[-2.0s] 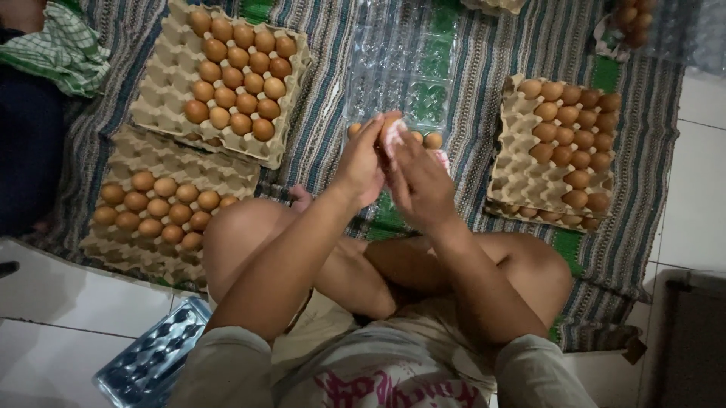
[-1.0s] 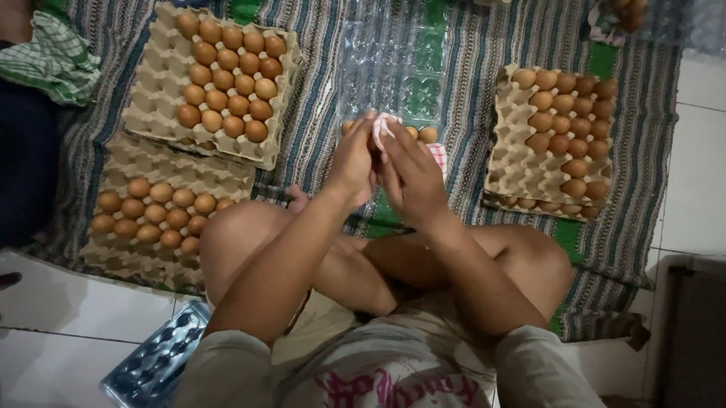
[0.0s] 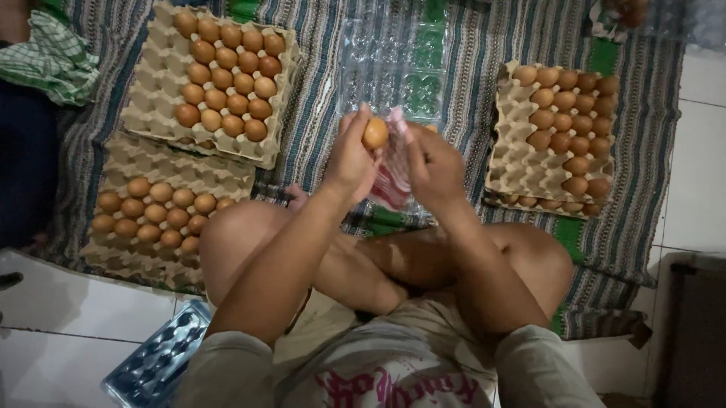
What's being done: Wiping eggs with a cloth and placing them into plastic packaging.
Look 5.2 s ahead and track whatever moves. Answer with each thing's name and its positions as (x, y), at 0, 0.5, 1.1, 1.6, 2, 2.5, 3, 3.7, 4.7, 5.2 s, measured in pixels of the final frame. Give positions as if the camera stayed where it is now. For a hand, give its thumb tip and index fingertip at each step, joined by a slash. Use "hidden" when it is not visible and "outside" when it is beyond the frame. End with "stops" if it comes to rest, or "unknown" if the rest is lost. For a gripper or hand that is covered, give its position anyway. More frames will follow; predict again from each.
brown egg: (374, 133) (375, 135) (376, 137) (379, 129) (379, 126) (386, 135) (389, 127) (386, 132) (389, 123) (381, 119)
red and white checkered cloth: (392, 164) (392, 148) (388, 145) (387, 169) (391, 167) (395, 157) (394, 167) (394, 157) (391, 168) (405, 161)
left hand: (364, 102)/(368, 117) (360, 104)/(374, 121) (374, 107)/(388, 126) (390, 127)/(382, 114) (391, 119)/(391, 108) (390, 120)/(392, 117) (385, 116)/(390, 117) (391, 119)/(399, 117) (386, 113)/(390, 104) (366, 104)/(384, 98)
right hand: (406, 138)/(398, 128) (373, 168)/(368, 145) (391, 148)/(384, 126) (400, 145)/(391, 121) (403, 143)/(398, 117) (402, 143)/(397, 119) (408, 140)/(401, 116) (403, 140)/(398, 114) (408, 144)/(402, 121) (445, 130)/(425, 123)

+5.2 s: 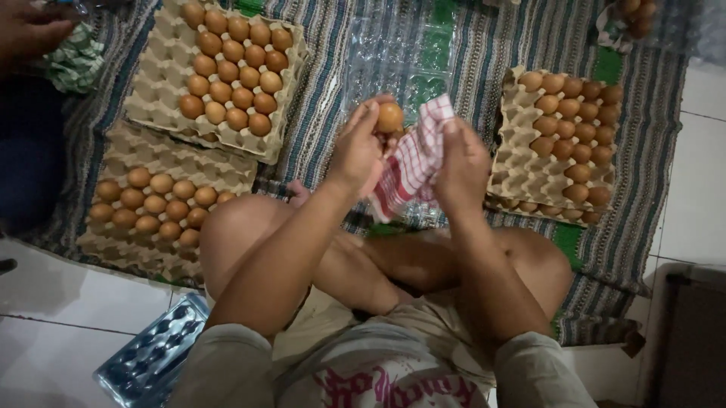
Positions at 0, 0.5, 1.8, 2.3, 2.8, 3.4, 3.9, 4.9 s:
brown egg: (389, 118) (392, 123) (393, 134) (397, 131) (398, 130) (402, 131) (399, 130) (393, 140)
red and white checkered cloth: (411, 161) (397, 168) (411, 128) (410, 172) (404, 165) (405, 163) (403, 161) (400, 167)
left hand: (374, 102)/(393, 97) (381, 109)/(390, 103) (388, 115)/(404, 116) (392, 114)/(406, 112) (394, 118)/(399, 113) (403, 120)/(406, 112) (396, 113)/(402, 107) (399, 117)/(408, 114)
right hand: (452, 131)/(433, 123) (410, 146)/(403, 124) (402, 151)/(399, 124) (437, 130)/(425, 121) (413, 141)/(404, 121) (422, 137)/(415, 116) (416, 139)/(410, 117) (406, 143)/(401, 124)

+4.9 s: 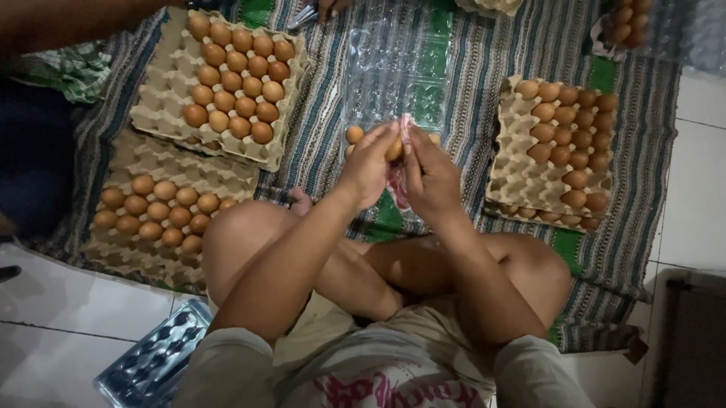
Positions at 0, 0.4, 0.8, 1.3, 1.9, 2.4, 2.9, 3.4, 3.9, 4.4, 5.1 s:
brown egg: (394, 147) (391, 149) (392, 150) (389, 148) (392, 143) (396, 138) (399, 130) (403, 134) (401, 134) (397, 136) (392, 138)
right hand: (407, 150)/(402, 131) (404, 147)/(397, 127) (405, 147)/(397, 129) (401, 151)/(396, 130) (408, 148)/(402, 129) (414, 151)/(406, 129) (425, 147)/(417, 129) (421, 144)/(418, 121) (418, 147)/(413, 122) (411, 150)/(409, 125) (403, 149)/(399, 126)

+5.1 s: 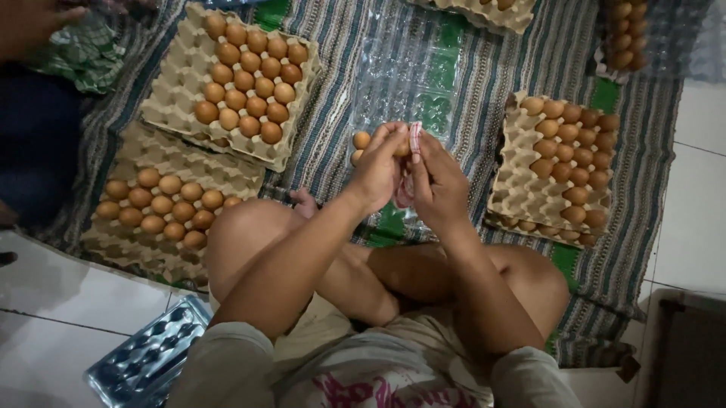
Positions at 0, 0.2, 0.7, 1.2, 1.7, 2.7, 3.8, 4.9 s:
brown egg: (402, 144) (402, 145) (402, 141) (399, 139) (397, 131) (409, 125) (415, 147) (364, 117)
red and white checkered cloth: (407, 177) (405, 176) (407, 184) (404, 184) (406, 174) (425, 178) (413, 177) (443, 199)
left hand: (403, 129)/(407, 128) (406, 130)/(409, 130) (403, 126)/(403, 124) (406, 131)/(402, 124) (410, 128)/(401, 114) (419, 137)/(410, 109) (416, 131)/(422, 132) (388, 122)/(368, 107)
right hand: (413, 156)/(411, 133) (416, 153)/(410, 126) (420, 155)/(415, 135) (420, 155)/(414, 137) (420, 155)/(418, 133) (467, 149)/(457, 130) (435, 153)/(427, 131) (482, 157)/(474, 158)

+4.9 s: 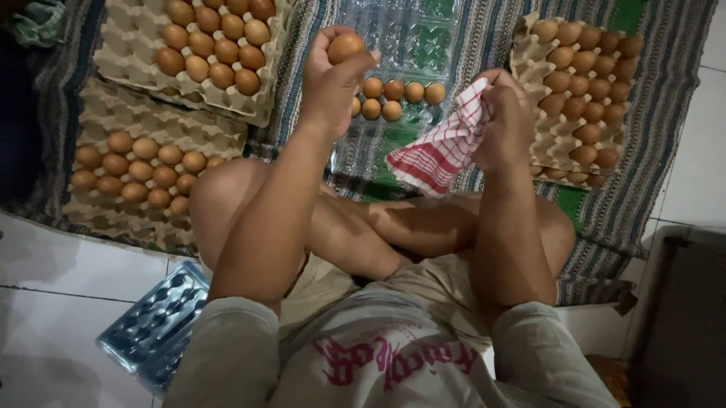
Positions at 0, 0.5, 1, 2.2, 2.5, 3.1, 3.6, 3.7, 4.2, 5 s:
brown egg: (346, 50) (367, 49) (402, 81) (463, 66) (439, 86) (413, 109) (411, 111) (411, 110) hidden hidden
red and white checkered cloth: (442, 145) (493, 140) (413, 153) (352, 112) (336, 90) (351, 97) (354, 94) (354, 96) (354, 86) (378, 98)
left hand: (375, 55)/(350, 37) (368, 47)/(373, 39) (419, 96)/(408, 73) (357, 75)/(351, 92) (323, 38)/(333, 46) (345, 43)/(353, 56) (350, 42)/(358, 51) (350, 43)/(355, 56) (336, 35)/(336, 48) (370, 49)/(373, 50)
right hand: (488, 92)/(478, 94) (544, 73)/(524, 96) (398, 109)/(404, 71) (455, 74)/(463, 49) (433, 97)/(439, 73) (416, 118)/(415, 101) (411, 119)/(413, 100) (410, 119)/(413, 100) (393, 107)/(393, 115) (411, 134)/(406, 123)

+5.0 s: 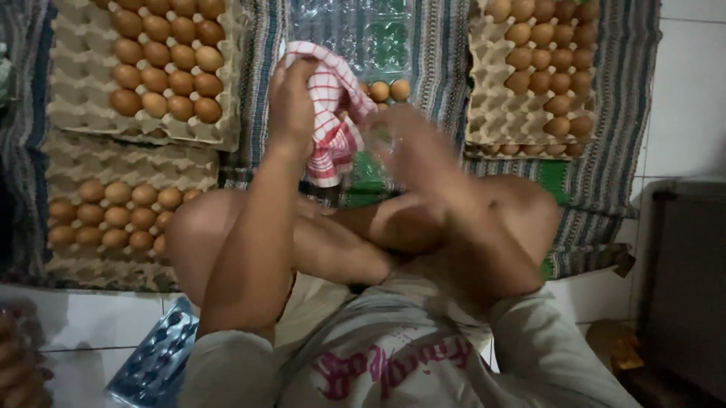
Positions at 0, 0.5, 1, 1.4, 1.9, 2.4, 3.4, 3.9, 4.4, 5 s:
red and white checkered cloth: (331, 111) (344, 115) (356, 127) (361, 129) (366, 138) (367, 181) (396, 142) (389, 136) (387, 133) (370, 115)
brown egg: (518, 82) (518, 82) (517, 78) (519, 77) (475, 68) (380, 122) (335, 104) (365, 113) (363, 108) (357, 115)
left hand: (312, 65)/(316, 64) (336, 64)/(338, 63) (349, 83)/(353, 76) (353, 94)/(346, 53) (365, 105)/(383, 97) (384, 100)/(397, 118) (367, 92)/(361, 106) (366, 86)/(376, 103) (353, 94)/(360, 91) (362, 86)/(372, 81)
right hand: (370, 142)/(363, 132) (536, 73)/(542, 97) (511, 76)/(530, 76) (510, 74)/(533, 76) (484, 68)/(482, 73) (372, 135)/(385, 104) (417, 101)/(417, 99) (401, 114)/(400, 100) (397, 117)/(387, 94) (370, 133)/(368, 97)

